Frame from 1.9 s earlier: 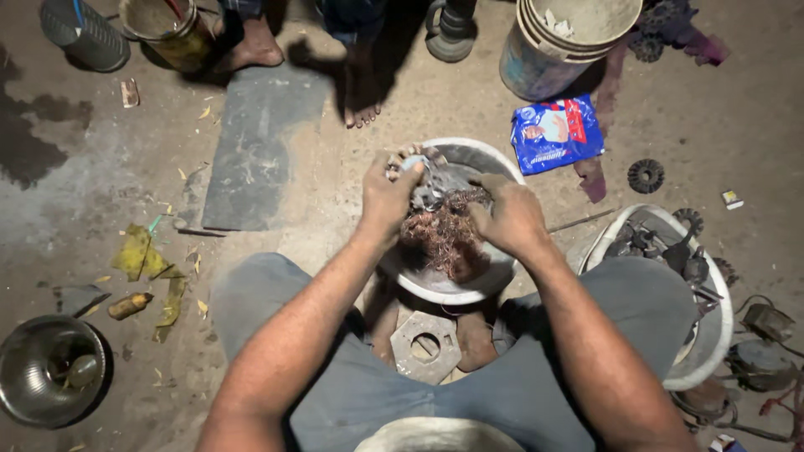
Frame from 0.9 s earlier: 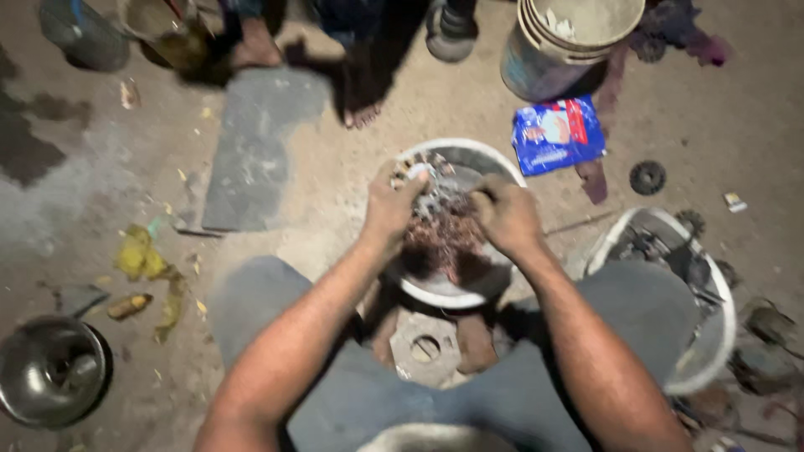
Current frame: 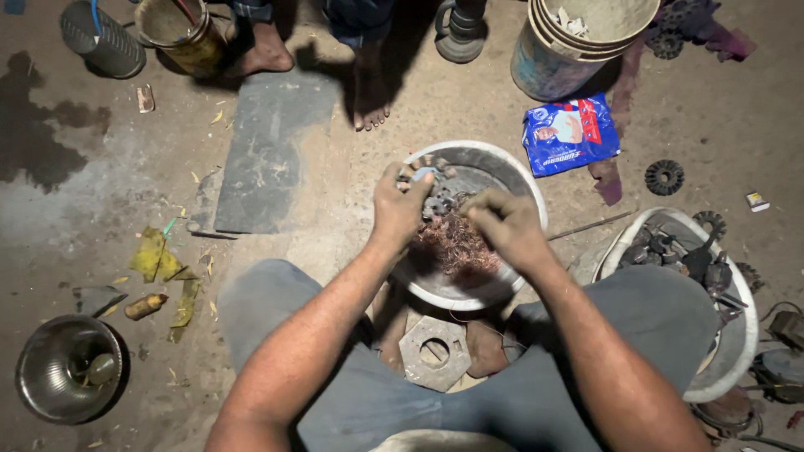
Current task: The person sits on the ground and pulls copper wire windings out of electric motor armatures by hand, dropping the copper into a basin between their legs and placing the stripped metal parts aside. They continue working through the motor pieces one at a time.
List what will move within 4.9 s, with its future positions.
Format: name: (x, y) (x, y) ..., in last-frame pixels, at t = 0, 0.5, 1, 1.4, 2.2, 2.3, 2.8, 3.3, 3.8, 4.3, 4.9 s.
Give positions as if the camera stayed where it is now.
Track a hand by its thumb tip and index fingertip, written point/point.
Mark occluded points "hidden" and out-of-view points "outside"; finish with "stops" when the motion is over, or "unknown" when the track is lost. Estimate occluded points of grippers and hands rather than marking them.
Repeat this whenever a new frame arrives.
round motor armature with copper coils: (428, 185) (421, 180) (439, 211) (442, 244) (451, 261) (449, 257) (448, 224) (429, 194) (428, 189) (453, 198) (433, 188)
thin copper wire strand: (462, 208) (473, 202) (464, 231) hidden hidden hidden hidden (460, 225) (485, 207) (483, 214) (489, 210)
left hand: (429, 174)/(422, 173) (421, 169)/(418, 159) (440, 202)/(442, 185) (445, 238)/(446, 217) (448, 250)/(449, 233) (454, 248)/(451, 237) (457, 216)/(449, 208) (429, 187)/(423, 181) (429, 178)/(422, 173) (455, 189)/(443, 186) (437, 178)/(432, 170)
right hand: (472, 210)/(466, 213) (481, 203)/(481, 199) (466, 240)/(467, 242) (481, 259)/(470, 250) (476, 284)/(460, 283) (478, 286)/(461, 283) (487, 236)/(485, 248) (471, 223)/(471, 225) (490, 210)/(495, 202) (489, 216)/(491, 213) (500, 217)/(495, 216)

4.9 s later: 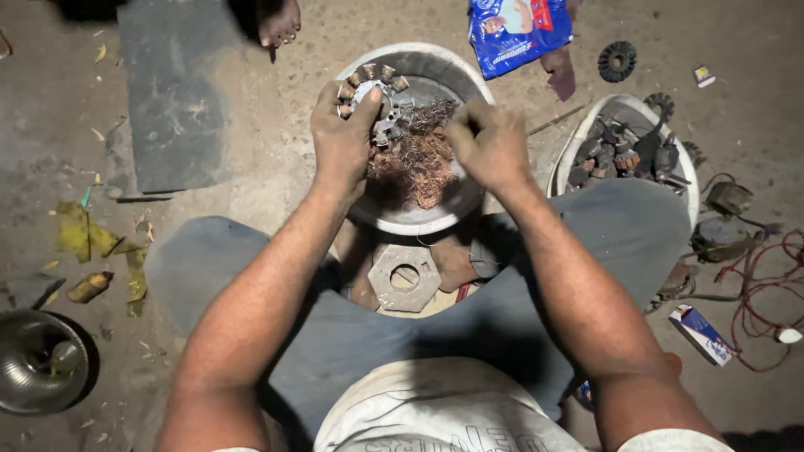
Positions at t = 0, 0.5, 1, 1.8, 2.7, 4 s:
round motor armature with copper coils: (376, 104) (388, 109) (385, 111) (392, 111) (373, 108) (379, 111)
thin copper wire strand: (440, 122) (422, 138) (438, 129) (439, 124) (425, 130) (412, 139)
left hand: (378, 92)/(370, 84) (389, 96)/(378, 94) (389, 99)/(382, 93) (396, 99)/(385, 89) (375, 98)/(366, 95) (372, 101)/(367, 92)
right hand: (453, 127)/(448, 127) (436, 135)/(433, 133) (445, 138)/(445, 130) (444, 128)/(439, 126) (429, 153)/(430, 121) (416, 156)/(417, 128)

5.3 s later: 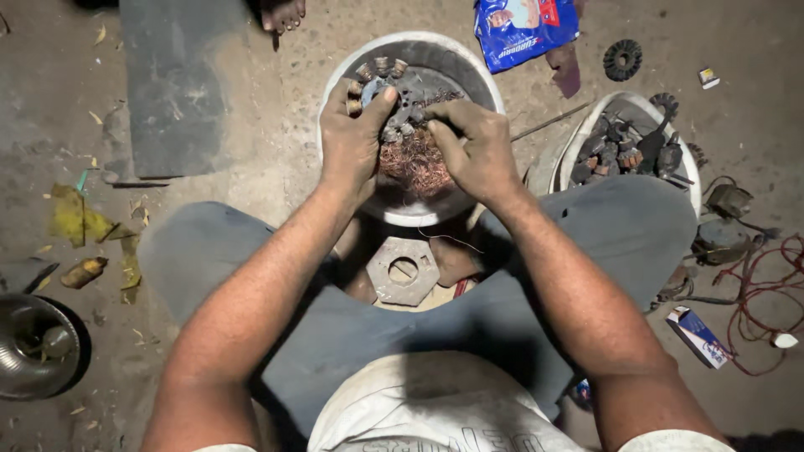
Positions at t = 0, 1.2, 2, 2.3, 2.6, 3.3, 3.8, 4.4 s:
round motor armature with copper coils: (384, 99) (378, 96) (377, 92) (379, 93) (370, 85) (371, 90) (372, 92) (378, 89)
thin copper wire strand: (425, 118) (414, 132) (434, 115) (420, 131) (426, 136) (446, 103) (439, 114) (435, 125)
left hand: (389, 94)/(378, 75) (379, 83)/(369, 80) (374, 83)/(362, 73) (382, 83)/(373, 84) (371, 73)/(361, 64) (376, 77)/(366, 70) (374, 83)/(364, 69) (385, 73)/(374, 67)
right hand: (431, 128)/(430, 115) (421, 137)/(418, 127) (440, 135)/(443, 110) (434, 133)/(430, 125) (444, 133)/(437, 128) (452, 107)/(449, 103) (447, 125)/(446, 102) (446, 129)/(437, 127)

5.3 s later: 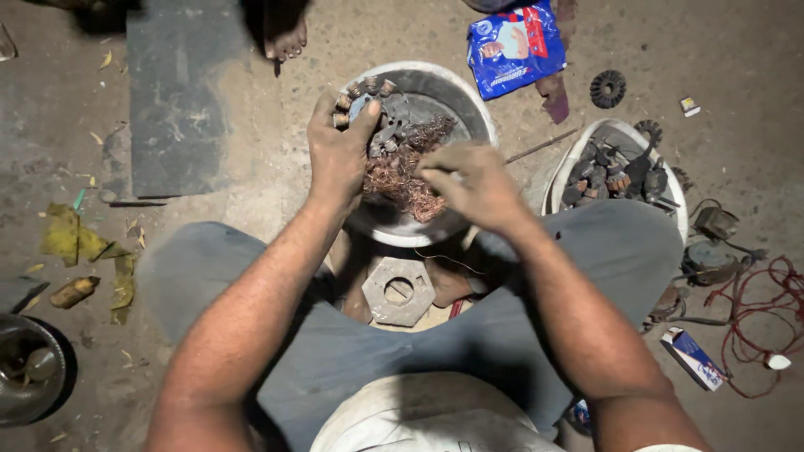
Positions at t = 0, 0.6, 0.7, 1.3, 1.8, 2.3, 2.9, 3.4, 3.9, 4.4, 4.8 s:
round motor armature with copper coils: (371, 116) (380, 127) (384, 127) (371, 118) (379, 125) (380, 122) (372, 119) (375, 119) (382, 120) (377, 119) (367, 120)
thin copper wire strand: (417, 167) (427, 136) (419, 150) (448, 144) (427, 150) (416, 148) (423, 150) (414, 168) (423, 139) (436, 149) (432, 161)
left hand: (374, 106)/(365, 92) (385, 115)/(377, 104) (386, 116)/(380, 107) (378, 103)/(367, 96) (384, 114)/(376, 107) (381, 115)/(375, 104) (375, 107)/(365, 94) (379, 111)/(370, 98) (385, 110)/(377, 106) (382, 109)/(370, 108) (373, 110)/(365, 99)
right hand: (429, 171)/(424, 163) (427, 152)/(448, 104) (422, 157)/(421, 141) (458, 144)/(449, 143) (439, 152)/(439, 148) (416, 162)/(418, 142) (433, 164)/(429, 151) (424, 169)/(421, 166) (433, 161)/(437, 130) (442, 155)/(438, 149) (442, 166)/(439, 155)

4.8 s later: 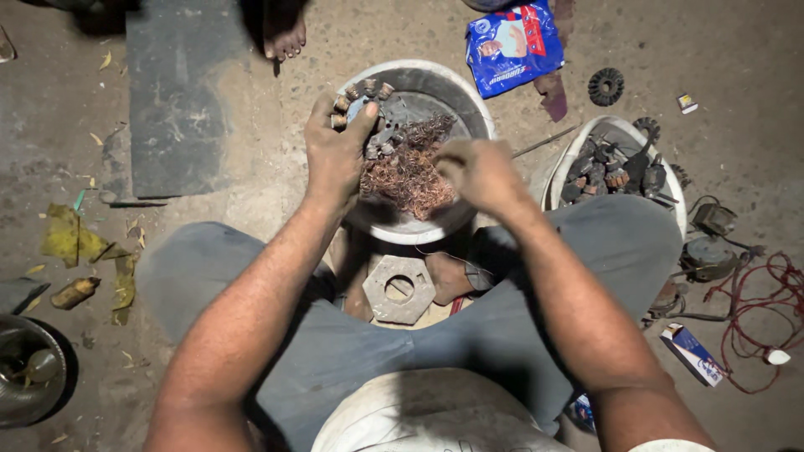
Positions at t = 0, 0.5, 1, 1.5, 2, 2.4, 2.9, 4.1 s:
thin copper wire strand: (432, 158) (444, 132) (443, 161) (433, 141) (440, 148) (400, 159) (449, 128) (416, 155)
right hand: (442, 163)/(439, 152) (448, 133)/(441, 134) (448, 166)/(449, 154) (442, 146)/(439, 142) (450, 151)/(445, 145) (415, 174)/(411, 155) (462, 135)/(449, 128) (427, 157)/(422, 155)

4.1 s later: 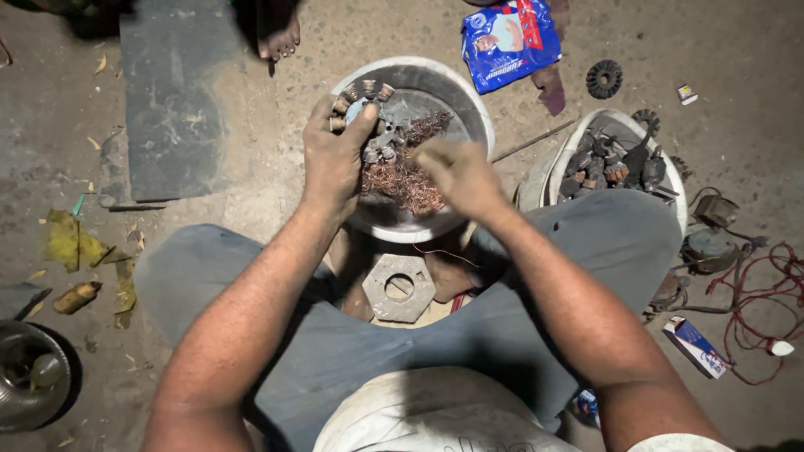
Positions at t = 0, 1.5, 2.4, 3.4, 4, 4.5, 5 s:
round motor armature with copper coils: (367, 121) (364, 114) (377, 120) (386, 122) (382, 115) stops
thin copper wire strand: (412, 153) (399, 192) (436, 137) (413, 163) (419, 155) (442, 136) (411, 154)
left hand: (371, 112)/(360, 94) (372, 102)/(357, 96) (385, 107)/(371, 103) (395, 110)/(385, 108) (390, 102)/(382, 101) stops
right hand: (423, 154)/(418, 153) (409, 196)/(406, 190) (440, 139)/(433, 142) (418, 172)/(420, 168) (429, 159)/(428, 154) (450, 138)/(442, 134) (418, 156)/(418, 149)

